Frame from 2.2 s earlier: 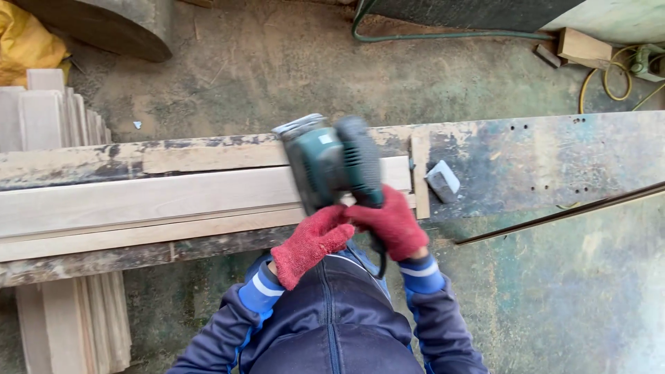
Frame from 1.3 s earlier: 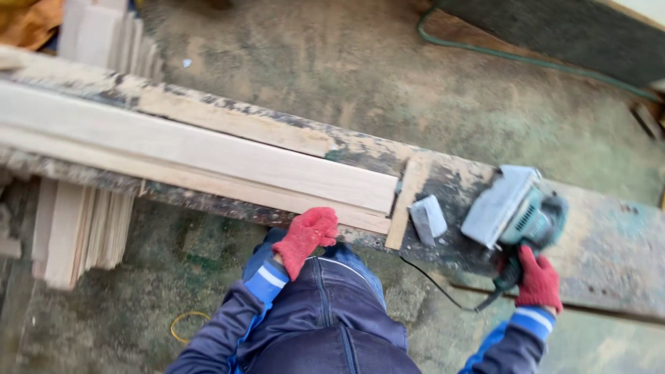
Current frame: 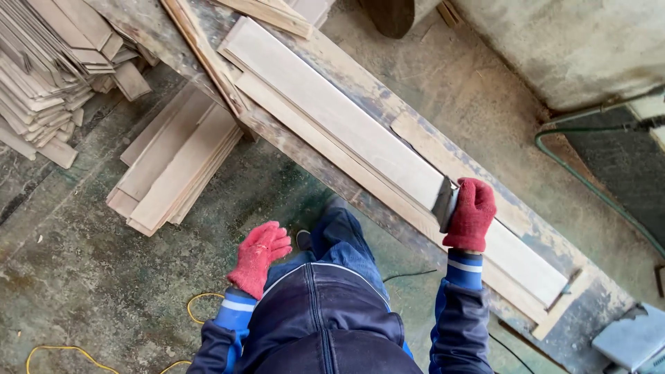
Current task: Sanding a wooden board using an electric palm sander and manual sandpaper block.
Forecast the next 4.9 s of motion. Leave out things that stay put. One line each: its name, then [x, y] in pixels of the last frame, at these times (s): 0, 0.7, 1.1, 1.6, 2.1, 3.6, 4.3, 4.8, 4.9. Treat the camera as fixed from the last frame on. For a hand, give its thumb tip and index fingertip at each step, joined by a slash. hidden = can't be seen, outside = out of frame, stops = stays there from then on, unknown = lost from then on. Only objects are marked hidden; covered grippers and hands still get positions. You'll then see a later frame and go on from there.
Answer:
blue-grey sandpaper block: [446, 204] [399, 188] [391, 194] [321, 175] [322, 174] [360, 175] [318, 157] [354, 208] [305, 170]
long pale wooden board: [387, 161] [387, 161] [380, 174] [376, 186] [376, 186] [366, 180] [354, 184] [343, 204] [335, 197]
left hand: [274, 228]/[275, 224] [202, 64]/[182, 46] [256, 88]/[240, 63] [304, 164]/[311, 156] [314, 184]/[317, 160] [242, 77]/[238, 73] [226, 93]/[248, 81] [237, 110]/[235, 115] [230, 106]/[228, 112]
right hand: [466, 181]/[464, 182] [434, 201]/[436, 200] [380, 191]/[384, 204] [332, 179]/[338, 159] [327, 177]/[331, 193] [328, 169]/[360, 163] [293, 165]/[310, 148] [329, 205]/[350, 196] [284, 178]/[299, 159]

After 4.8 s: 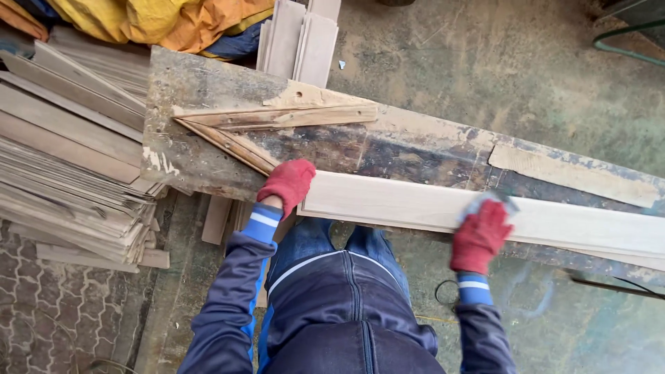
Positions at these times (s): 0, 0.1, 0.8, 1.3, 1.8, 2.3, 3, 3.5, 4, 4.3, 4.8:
blue-grey sandpaper block: [490, 209] [421, 195] [326, 178] [350, 180] [363, 177] [377, 197] [305, 184] [427, 191] [410, 196] [305, 180] [342, 174]
long pale wooden board: [488, 216] [486, 218] [479, 217] [485, 214] [478, 211] [472, 215] [474, 227] [480, 223] [478, 214] [475, 212] [496, 197]
left hand: [315, 167]/[313, 170] [312, 169]/[310, 174] [313, 215]/[307, 161] [316, 218]/[309, 161] [316, 214]/[303, 158] [313, 214]/[300, 158] [307, 211]/[299, 158] [308, 215]/[298, 163] [308, 214]/[297, 162] [304, 209]/[295, 160] [305, 208]/[288, 157]
right hand: [460, 215]/[477, 197] [403, 211]/[411, 189] [320, 204]/[321, 179] [339, 210]/[345, 182] [350, 207]/[354, 179] [366, 229]/[361, 207] [305, 214]/[294, 194] [403, 212]/[410, 186] [385, 219]/[388, 194] [297, 208]/[288, 189] [341, 199]/[337, 175]

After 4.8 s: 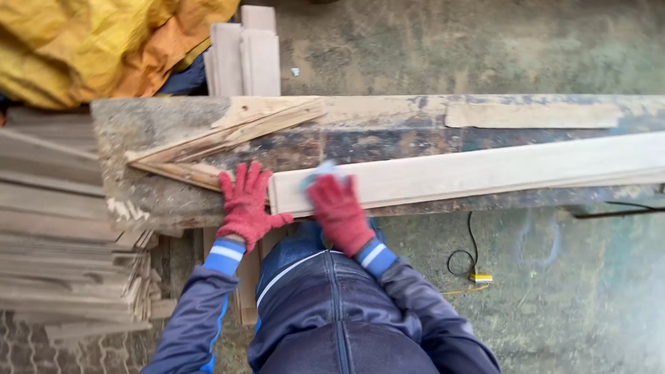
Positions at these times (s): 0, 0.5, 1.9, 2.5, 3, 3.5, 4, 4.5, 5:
blue-grey sandpaper block: [323, 179] [494, 152] [461, 151] [512, 126] [536, 128] [576, 124] [607, 134] [587, 133] [567, 125]
long pale wooden board: [473, 175] [511, 157] [504, 146] [478, 150] [505, 142] [511, 141] stops
left hand: [294, 219]/[268, 172] [338, 200]/[308, 146] [380, 144]/[371, 119] [368, 147]/[360, 120] [499, 115]/[475, 92] [495, 118]/[472, 97] [496, 116]/[476, 93] [493, 118]/[474, 96] [492, 119]/[473, 97]
right hand: [327, 203]/[319, 181] [472, 164]/[485, 145] [454, 173]/[456, 151] [500, 155]/[501, 133] [539, 150]/[536, 127] [578, 142]/[576, 124] [601, 152]/[602, 132] [589, 149]/[586, 133] [568, 144]/[568, 124]

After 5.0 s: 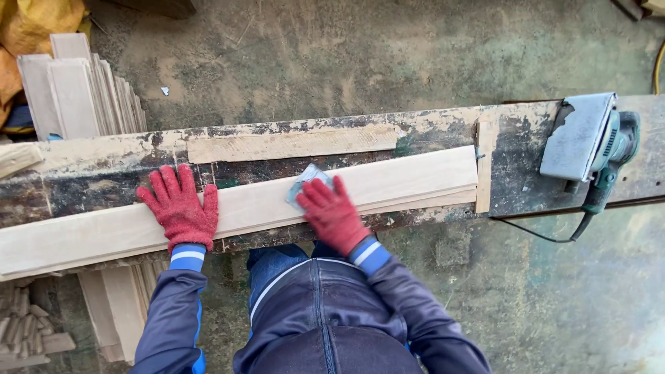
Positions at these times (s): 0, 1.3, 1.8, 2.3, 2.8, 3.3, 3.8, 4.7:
blue-grey sandpaper block: [310, 186] [431, 166] [460, 161] [463, 159] [467, 159] [370, 193] [379, 188] [365, 179]
long pale wooden board: [249, 208] [243, 208] [240, 210] [238, 210] [235, 208] [246, 206] [241, 207] [238, 210]
right hand: [313, 206]/[308, 186] [400, 177]/[407, 163] [431, 168]/[443, 153] [431, 161]/[453, 145] [435, 166]/[458, 154] [355, 214]/[367, 188] [365, 210]/[375, 184] [362, 176]/[364, 180]

